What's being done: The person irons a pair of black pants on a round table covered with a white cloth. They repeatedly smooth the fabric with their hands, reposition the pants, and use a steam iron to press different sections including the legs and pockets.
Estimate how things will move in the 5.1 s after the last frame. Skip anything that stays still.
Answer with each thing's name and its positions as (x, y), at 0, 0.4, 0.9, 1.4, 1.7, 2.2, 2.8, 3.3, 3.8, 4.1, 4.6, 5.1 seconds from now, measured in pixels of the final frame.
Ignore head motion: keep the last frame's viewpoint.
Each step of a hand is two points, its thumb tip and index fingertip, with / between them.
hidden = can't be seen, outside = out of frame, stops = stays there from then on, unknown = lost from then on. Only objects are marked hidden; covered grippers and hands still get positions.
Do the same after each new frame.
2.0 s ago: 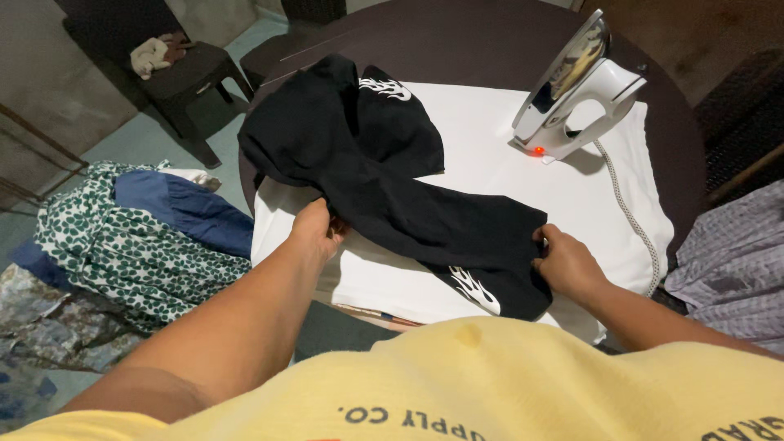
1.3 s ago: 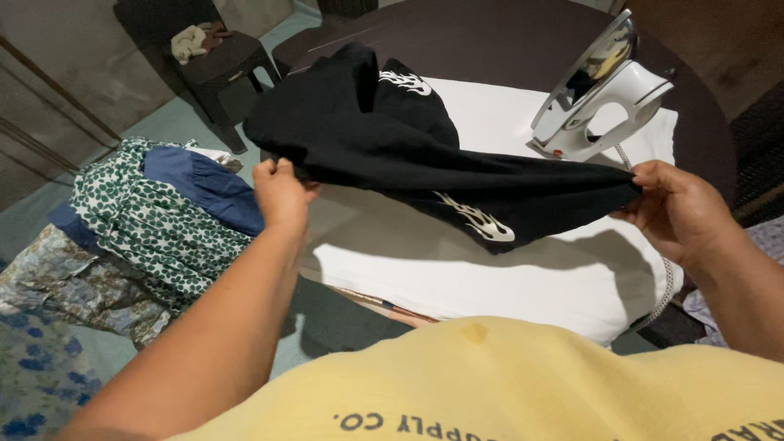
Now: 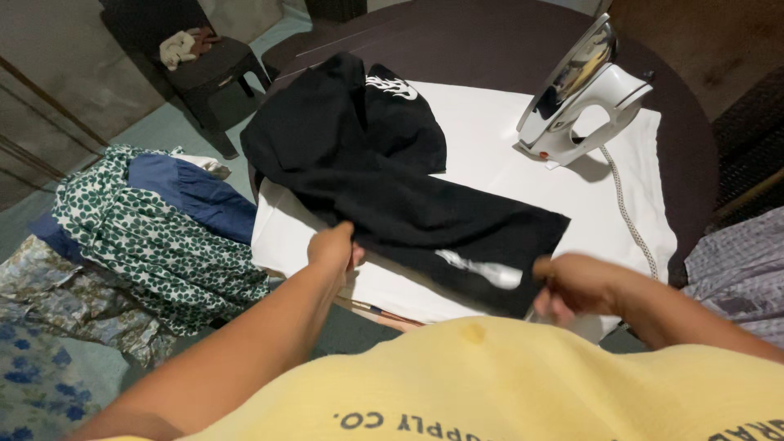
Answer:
black pants with white flame prints: (380, 194) (378, 198) (387, 195) (391, 186) (387, 187) (384, 189) (377, 190) (376, 183) (390, 166) (391, 158) (396, 178) (394, 183)
left hand: (351, 225)/(354, 237) (345, 242)/(339, 253) (370, 170)/(387, 164) (370, 126)/(371, 113) (397, 130)/(390, 126) (379, 125)/(385, 127) (360, 101)/(370, 68) (390, 67)/(392, 63) (399, 105)/(411, 97) (386, 196)/(373, 193) (371, 231)/(382, 231) (365, 248)/(377, 241)
right hand: (536, 267)/(537, 288) (518, 242)/(531, 241) (561, 236)/(563, 232) (615, 248)/(609, 260) (619, 268)/(602, 280) (617, 265)/(603, 272) (542, 285)/(543, 295) (543, 280)/(543, 302) (544, 278)/(544, 296) (556, 280)/(549, 305) (570, 234)/(572, 245) (578, 235)/(591, 250)

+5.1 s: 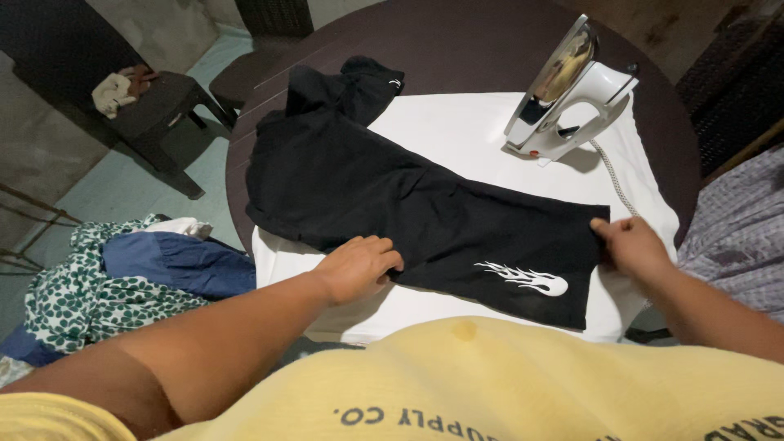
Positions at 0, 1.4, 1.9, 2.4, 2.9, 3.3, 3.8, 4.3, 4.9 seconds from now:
black pants with white flame prints: (398, 202) (394, 210) (389, 211) (367, 206) (364, 205) (388, 202) (401, 208) (413, 207) (400, 212)
left hand: (385, 280)/(396, 270) (417, 298)/(428, 294) (415, 311)/(421, 304) (358, 285)/(364, 284) (384, 301)/(396, 278) (422, 327)/(442, 306) (445, 324)/(446, 317) (466, 331)/(468, 278) (454, 301)/(431, 248)
right hand: (594, 221)/(608, 234) (478, 195)/(479, 182) (490, 191)/(489, 192) (429, 178)/(432, 182) (446, 175)/(446, 172) (503, 190)/(504, 185) (520, 183)/(518, 190) (541, 275)/(560, 233) (586, 108)/(589, 108)

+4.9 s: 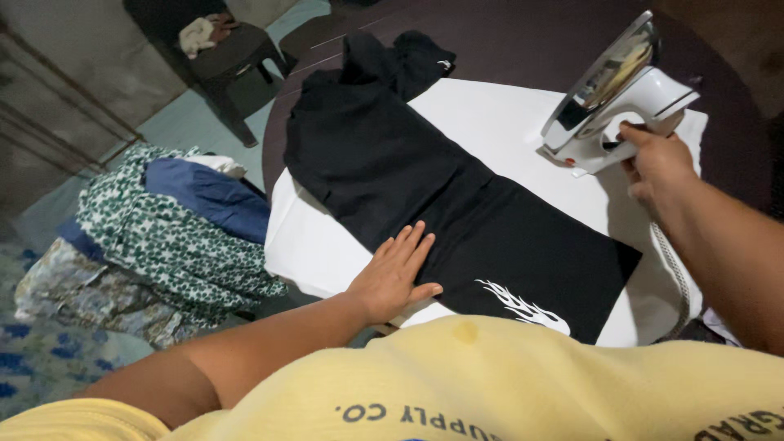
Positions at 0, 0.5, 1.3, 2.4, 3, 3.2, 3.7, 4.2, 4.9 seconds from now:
white and chrome iron: (619, 104) (575, 203) (520, 248) (544, 220) (556, 235) (557, 254) (587, 271) (578, 265) (556, 252)
left hand: (442, 289)/(432, 235) (432, 298)/(431, 255) (432, 275)/(421, 240) (438, 333)/(450, 289) (476, 369)/(506, 335) (491, 379)/(523, 345) (504, 389)/(533, 360) (499, 386)/(533, 355) (365, 239)/(356, 213)
right hand: (621, 123)/(625, 124) (552, 166)/(574, 147) (493, 227)/(502, 200) (516, 194)/(535, 175) (537, 211)/(550, 189) (538, 229)/(552, 207) (565, 239)/(583, 217) (558, 235)/(574, 213) (537, 230)/(547, 204)

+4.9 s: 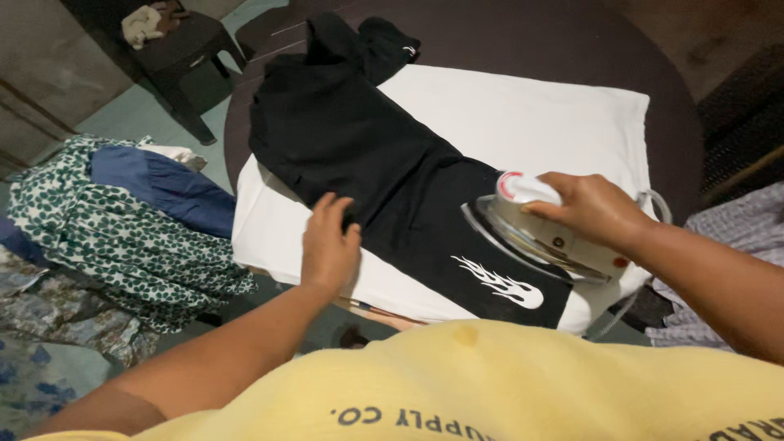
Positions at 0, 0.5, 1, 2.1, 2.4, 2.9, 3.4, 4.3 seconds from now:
white and chrome iron: (541, 233) (516, 236) (398, 158) (408, 218) (402, 211) (462, 169) (429, 181) (528, 205)
left hand: (354, 227)/(345, 200) (325, 212)/(324, 198) (313, 205)/(316, 193) (311, 207)/(314, 200) (330, 213)/(331, 203) (334, 225)/(340, 215) stops
right hand: (525, 211)/(532, 186) (499, 214)/(512, 191) (371, 125)/(384, 112) (384, 195)/(400, 190) (380, 186)/(409, 184) (442, 151)/(460, 145) (402, 166)/(417, 152) (514, 176)/(535, 174)

